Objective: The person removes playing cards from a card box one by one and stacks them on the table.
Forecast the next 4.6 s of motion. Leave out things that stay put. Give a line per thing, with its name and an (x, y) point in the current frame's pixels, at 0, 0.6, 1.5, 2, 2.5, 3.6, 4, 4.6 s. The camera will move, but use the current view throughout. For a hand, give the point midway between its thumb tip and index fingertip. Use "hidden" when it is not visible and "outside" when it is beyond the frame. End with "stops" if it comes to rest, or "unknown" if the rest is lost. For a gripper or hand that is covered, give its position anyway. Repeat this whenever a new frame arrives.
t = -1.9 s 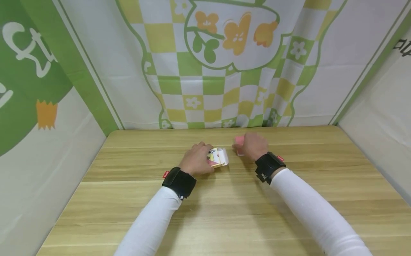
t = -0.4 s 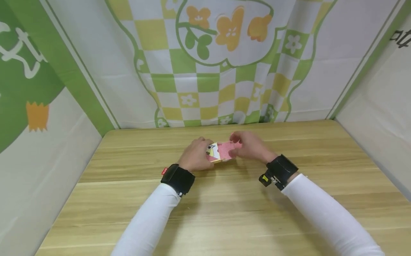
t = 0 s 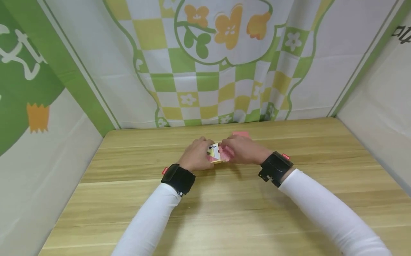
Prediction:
red-backed playing card: (225, 153) (238, 133) (234, 138) stops
right hand: (220, 155) (234, 136) (231, 141) stops

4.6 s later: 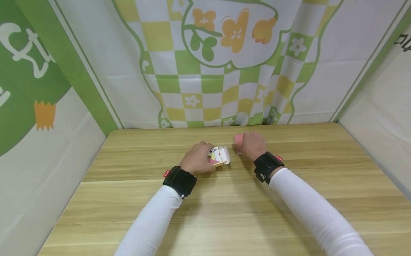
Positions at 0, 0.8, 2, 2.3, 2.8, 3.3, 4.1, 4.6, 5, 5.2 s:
red-backed playing card: hidden hidden (233, 149) (230, 153) (244, 135) (241, 137) stops
right hand: (234, 146) (217, 146) (231, 148) (227, 156) (238, 139) (236, 140) (234, 145) stops

